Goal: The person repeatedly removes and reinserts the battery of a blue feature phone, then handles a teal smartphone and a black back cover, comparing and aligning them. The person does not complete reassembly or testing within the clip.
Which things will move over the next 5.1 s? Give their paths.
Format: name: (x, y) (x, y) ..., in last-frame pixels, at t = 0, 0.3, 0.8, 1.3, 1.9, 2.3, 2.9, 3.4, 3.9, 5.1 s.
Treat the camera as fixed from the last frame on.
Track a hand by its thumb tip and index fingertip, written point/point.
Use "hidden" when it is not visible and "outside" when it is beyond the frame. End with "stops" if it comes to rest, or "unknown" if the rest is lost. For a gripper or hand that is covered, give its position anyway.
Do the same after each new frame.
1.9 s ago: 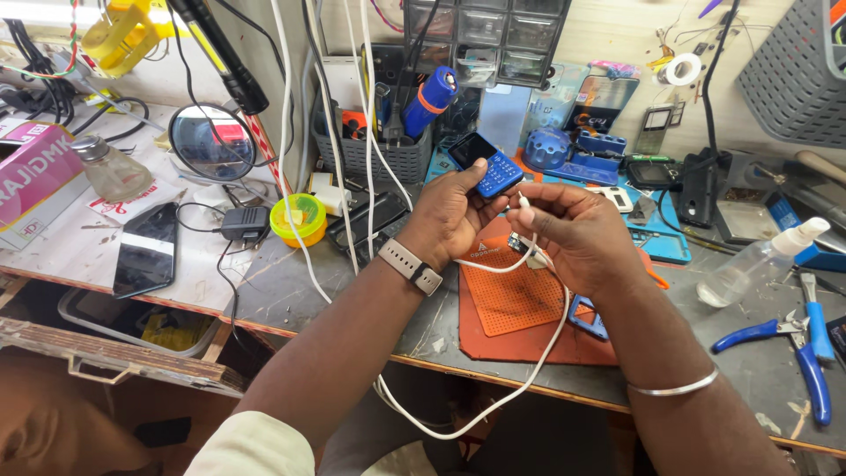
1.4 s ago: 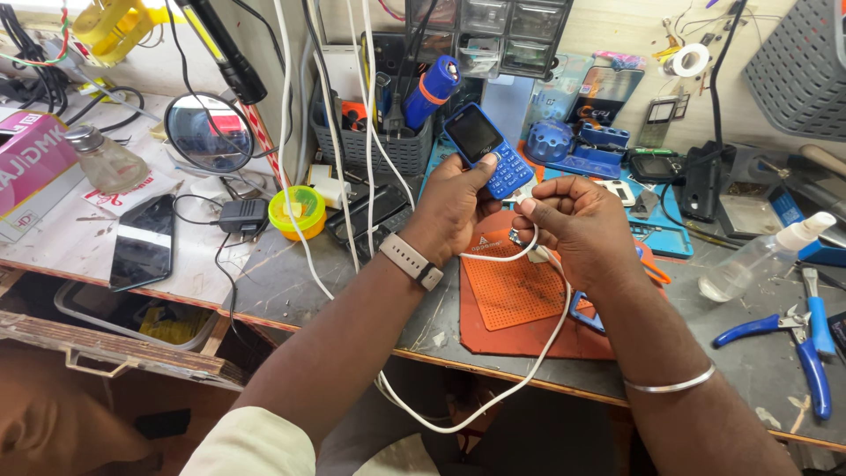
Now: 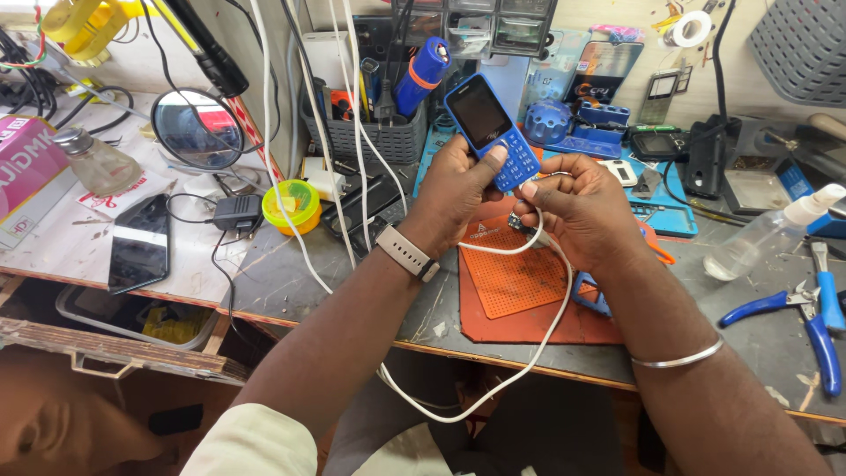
blue feature phone with red battery: (490, 132) (492, 162) (510, 185) (508, 186) (499, 194) (497, 188) (498, 179) (498, 181) (501, 184) (501, 198)
white charging cable: (505, 251) (483, 287) (459, 300) (456, 299) (458, 300) (458, 299) (456, 298) (456, 298) (456, 299) (458, 310)
left hand: (504, 149)/(507, 144) (494, 151)/(500, 156) (495, 133)/(535, 178) (496, 133)/(531, 185) (485, 140)/(516, 181) (479, 136)/(515, 175) (482, 131)/(520, 168) (482, 130)/(521, 169) (489, 136)/(522, 175) (525, 185)/(528, 170)
right hand: (532, 186)/(541, 170) (540, 182)/(518, 173) (535, 185)/(537, 172) (531, 188)/(533, 171) (503, 114)/(487, 64) (486, 100)/(488, 86) (525, 172)/(526, 168) (524, 180)/(525, 166) (521, 179)/(524, 161) (520, 195)/(527, 177)

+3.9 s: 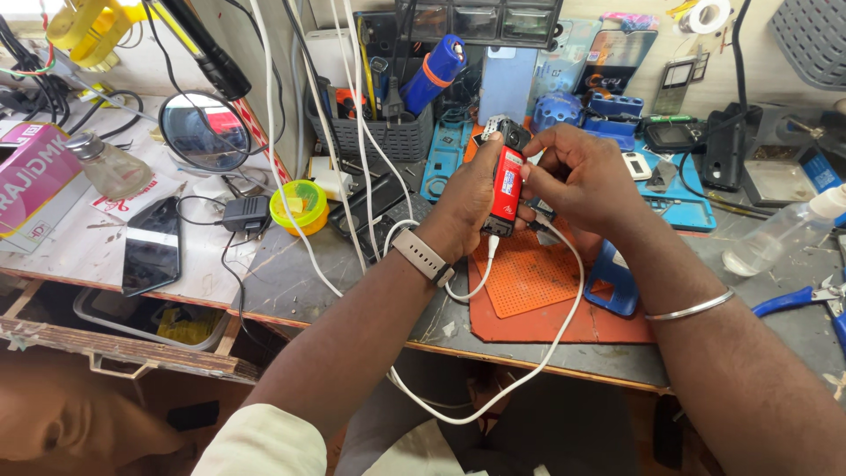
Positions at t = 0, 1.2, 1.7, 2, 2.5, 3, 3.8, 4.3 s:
blue feature phone with red battery: (506, 180) (507, 194) (540, 215) (536, 224) (538, 225) (527, 215) (517, 180) (527, 213)
white charging cable: (464, 297) (456, 308) (492, 291) (484, 297) (480, 299) (473, 296) (451, 316) (453, 321)
left hand: (493, 131)/(528, 170) (530, 180)/(533, 164) (540, 185)/(535, 182) (540, 192)/(533, 186) (550, 200)/(544, 203) (526, 181)/(520, 177) (523, 172)/(532, 202) (539, 183)/(540, 223)

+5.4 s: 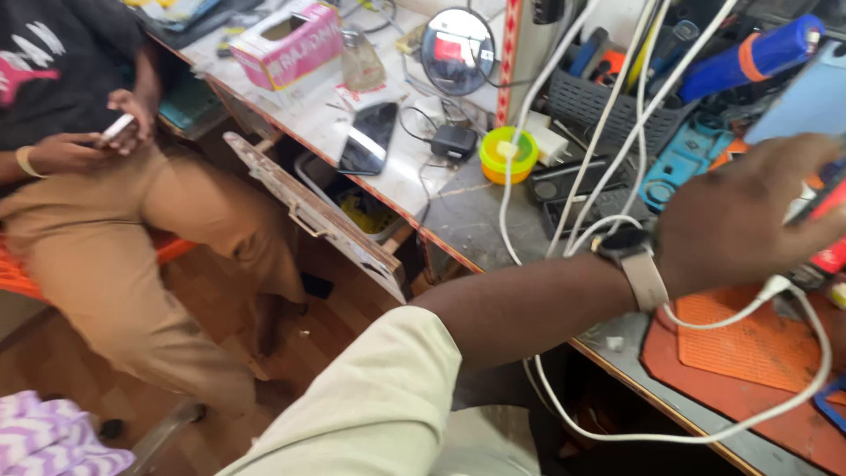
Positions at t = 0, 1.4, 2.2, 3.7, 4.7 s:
blue feature phone with red battery: (822, 241) (819, 210) hidden (629, 212) (629, 212)
teal smartphone: (118, 128) (335, 145) outside outside outside
white charging cable: (707, 325) (614, 264) (496, 245) stops
thick white USB cable: (714, 438) (714, 438) (714, 438) (714, 438) (639, 468)
left hand: outside/(829, 168) (325, 190)/(341, 176) outside outside outside
right hand: (560, 229)/(566, 204) outside outside (825, 332)/(839, 293) (708, 379)/(730, 377)

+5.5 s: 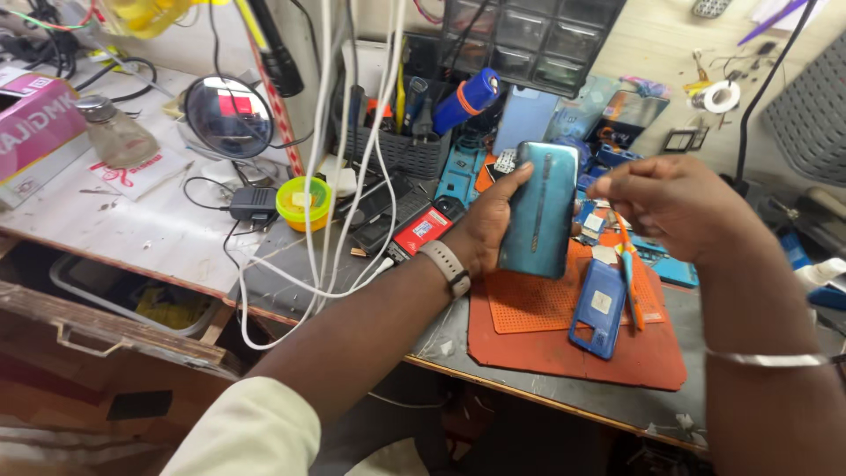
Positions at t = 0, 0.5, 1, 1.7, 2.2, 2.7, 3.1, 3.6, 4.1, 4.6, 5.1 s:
teal smartphone: (539, 210) (547, 221) (559, 210) (547, 208) (534, 211) (540, 244) (584, 154) (558, 175) (556, 171) (554, 171) (549, 174)
left hand: (528, 163)/(570, 187) (538, 167)/(572, 191) (561, 187)/(585, 187) (554, 176)/(572, 184) (499, 145)/(563, 175) (554, 177)/(595, 217) (521, 146)/(547, 156) (555, 189)/(551, 180) (552, 185)/(543, 185) (548, 184)/(545, 186) (552, 182)/(543, 195)
right hand: (610, 184)/(599, 195) (592, 200)/(598, 173) (602, 187)/(603, 158) (617, 170)/(602, 167) (597, 183)/(590, 186) (579, 213)/(567, 187) (629, 166)/(634, 153) (587, 187)/(631, 159) (585, 189)/(624, 166) (583, 190)/(617, 169) (560, 220)/(610, 170)

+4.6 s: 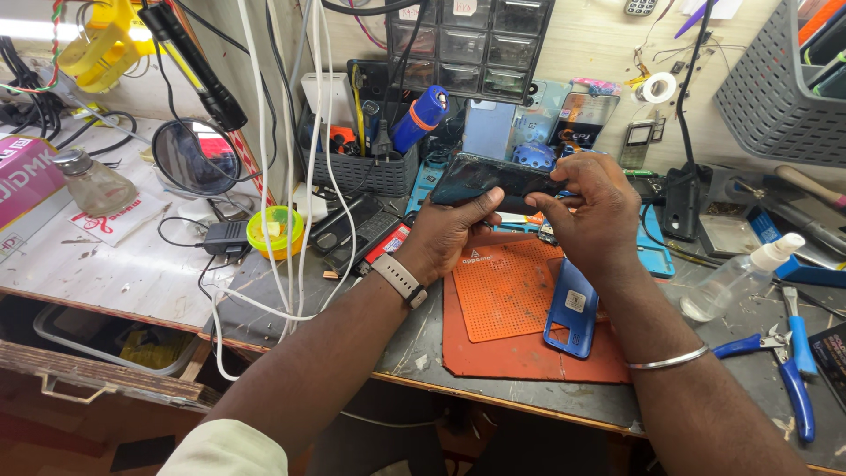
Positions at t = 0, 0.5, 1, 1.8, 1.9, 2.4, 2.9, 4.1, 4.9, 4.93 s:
teal smartphone: (498, 182) (496, 186) (497, 192) (493, 196) (493, 197) (490, 197) (489, 201) (495, 229) (499, 213) (499, 213)
left hand: (495, 196)/(494, 197) (498, 193)/(493, 206) (498, 195)/(493, 209) (495, 191)/(495, 203) (497, 192)/(497, 204) (506, 203)/(499, 228) (503, 205)/(499, 199) (503, 215)/(497, 221) (509, 206)/(508, 209) (509, 206)/(508, 209)
right hand: (526, 198)/(554, 176) (511, 228)/(551, 177) (506, 241)/(556, 199) (506, 227)/(547, 203) (511, 228)/(552, 208) (506, 221)/(534, 216) (506, 225)/(543, 223) (515, 201)/(538, 205) (526, 209)/(523, 198) (526, 209)/(523, 197)

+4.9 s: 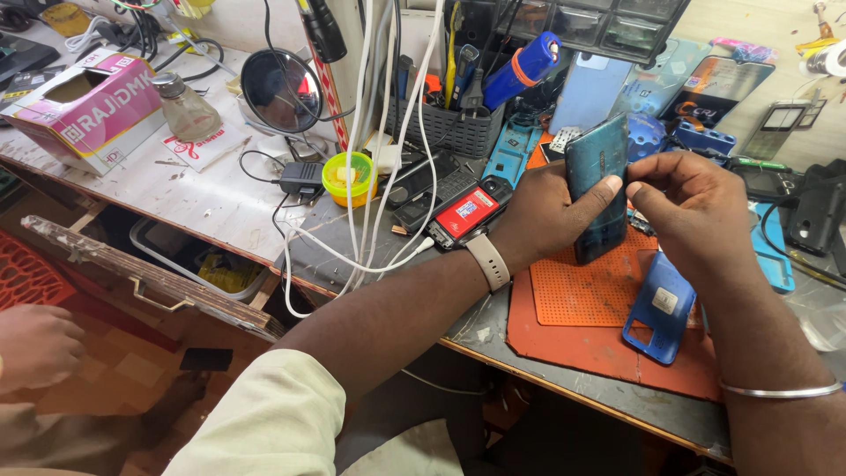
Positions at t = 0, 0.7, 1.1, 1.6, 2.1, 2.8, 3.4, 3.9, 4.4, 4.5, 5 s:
teal smartphone: (598, 189) (596, 187) (596, 187) (597, 187) (586, 222) (583, 227) stops
orange and teal pry tool: (707, 310) (707, 310) (707, 310) (707, 310) (707, 310) (685, 277) (698, 272) (763, 308) (763, 308) (763, 308) hidden
left hand: (616, 182)/(610, 186) (615, 184)/(607, 181) (615, 187)/(609, 180) (613, 176)/(606, 179) (602, 209)/(589, 170) (581, 214)/(556, 156) (580, 211)/(556, 154) (580, 213)/(555, 153) (581, 211)/(558, 151) stops
right hand: (631, 188)/(629, 174) (644, 182)/(631, 173) (647, 182)/(634, 169) (661, 160)/(640, 175) (647, 187)/(655, 190) (689, 232)/(690, 209) (671, 274)/(675, 215) (635, 267)/(653, 245) (691, 252)/(682, 228) (682, 257)/(686, 221) (621, 281)/(586, 217)

